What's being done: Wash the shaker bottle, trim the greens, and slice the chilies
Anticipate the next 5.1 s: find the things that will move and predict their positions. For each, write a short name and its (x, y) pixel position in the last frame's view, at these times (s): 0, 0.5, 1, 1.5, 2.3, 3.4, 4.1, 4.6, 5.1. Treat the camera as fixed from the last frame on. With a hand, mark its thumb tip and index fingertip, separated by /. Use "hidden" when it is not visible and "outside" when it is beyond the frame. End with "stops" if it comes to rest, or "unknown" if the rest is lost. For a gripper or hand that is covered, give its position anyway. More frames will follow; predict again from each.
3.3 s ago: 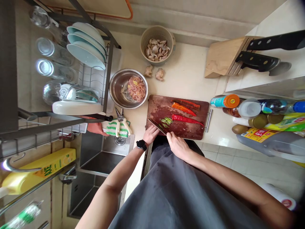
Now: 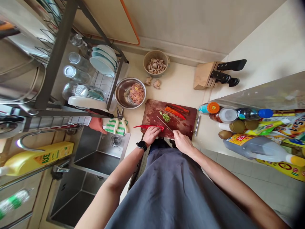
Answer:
cleaver: (166, 125) (156, 127) (159, 123) (155, 127) (156, 127) (155, 126) (153, 128) (152, 124) (155, 128)
long red chili: (151, 127) (145, 127) (149, 128) (146, 128) stops
left hand: (159, 133)/(162, 130) (159, 132)/(161, 135) (159, 132)/(162, 131) (159, 134)/(160, 135) (160, 133)/(160, 135) (159, 133)/(161, 132) (155, 133)/(157, 133) (156, 132)/(157, 131) (157, 132)/(157, 134)
right hand: (176, 137)/(173, 134) (170, 137)/(166, 133) (169, 133)/(167, 132) (170, 133)/(168, 134) (169, 136)/(167, 136) (166, 136)/(165, 136) (168, 137)/(165, 136) (164, 131)/(162, 131) (168, 139)/(165, 136)

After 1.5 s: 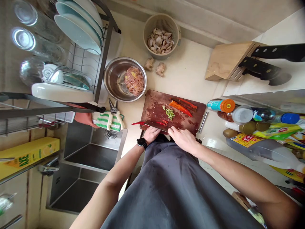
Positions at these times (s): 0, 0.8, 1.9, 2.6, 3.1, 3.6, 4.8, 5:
right hand: (175, 134)/(171, 133) (173, 136)/(170, 135) (170, 135)/(167, 134) (172, 138)/(168, 135) (168, 130)/(165, 129) (172, 139)/(168, 134) (169, 132)/(167, 131) (172, 133)/(169, 131)

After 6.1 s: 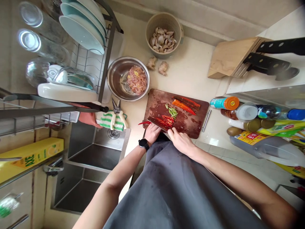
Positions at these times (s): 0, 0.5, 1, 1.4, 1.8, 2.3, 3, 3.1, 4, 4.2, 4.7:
cleaver: (158, 123) (163, 119) (156, 124) (154, 122) (154, 123) (149, 121) (156, 124) stops
long red chili: (146, 123) (152, 122) (146, 123) (146, 122) (145, 122) (163, 120) stops
left hand: (162, 129)/(163, 129) (160, 129)/(163, 126) (155, 128)/(157, 128) (156, 127)/(158, 127) (156, 128)/(158, 127) (155, 128)/(157, 128) (157, 128)/(158, 128) (157, 128)/(158, 128) (157, 128)/(158, 128) stops
right hand: (174, 135)/(170, 132) (174, 130)/(172, 129) (172, 134)/(169, 131) (169, 130)/(167, 130) (170, 131)/(168, 130) (164, 129)/(163, 128) (172, 137)/(166, 131) (171, 137)/(167, 131) (170, 136)/(167, 133) (168, 133)/(164, 130) (171, 135)/(168, 133)

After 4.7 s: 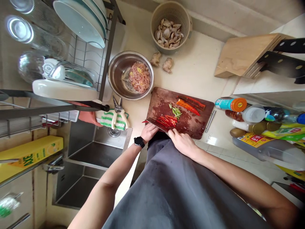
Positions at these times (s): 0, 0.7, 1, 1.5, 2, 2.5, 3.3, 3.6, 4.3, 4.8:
cleaver: (158, 124) (164, 122) (158, 125) (154, 121) (156, 124) (159, 121) (158, 124) (159, 123) (158, 123) (155, 121)
right hand: (174, 136)/(171, 133) (176, 133)/(172, 129) (175, 137)/(170, 133) (170, 132)/(167, 131) (173, 134)/(170, 134) (172, 131)/(169, 129) (173, 135)/(170, 134) (174, 134)/(170, 131) (173, 134)/(169, 131) (170, 132)/(167, 131)

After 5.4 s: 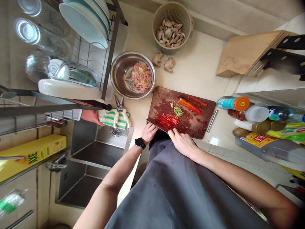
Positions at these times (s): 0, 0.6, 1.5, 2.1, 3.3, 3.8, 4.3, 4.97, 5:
cleaver: (158, 124) (158, 122) (159, 122) (157, 122) (154, 121) (157, 123) (154, 117) (154, 123) (154, 122)
right hand: (175, 136)/(170, 133) (173, 132)/(170, 130) (175, 134)/(171, 130) (171, 134)/(168, 134) (170, 133)/(166, 130) (172, 133)/(170, 133) (168, 128)/(166, 128) (169, 135)/(166, 134) (169, 135)/(166, 134)

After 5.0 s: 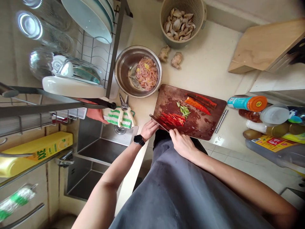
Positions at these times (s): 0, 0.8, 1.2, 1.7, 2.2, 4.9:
cleaver: (160, 122) (155, 117) (191, 118) (191, 114) (186, 112) (218, 148)
small pale blue bowl: (87, 18) (87, 18) (87, 18) (87, 18) (87, 18) (116, 49)
left hand: (159, 127)/(161, 126) (158, 127)/(161, 125) (167, 124)/(169, 119) (183, 127)/(172, 118) (181, 127)/(174, 117) (114, 69)/(118, 72)
right hand: (175, 136)/(171, 134) (168, 131)/(165, 129) (199, 132)/(194, 124) (205, 131)/(199, 122) (201, 129)/(195, 121) (215, 146)/(213, 142)

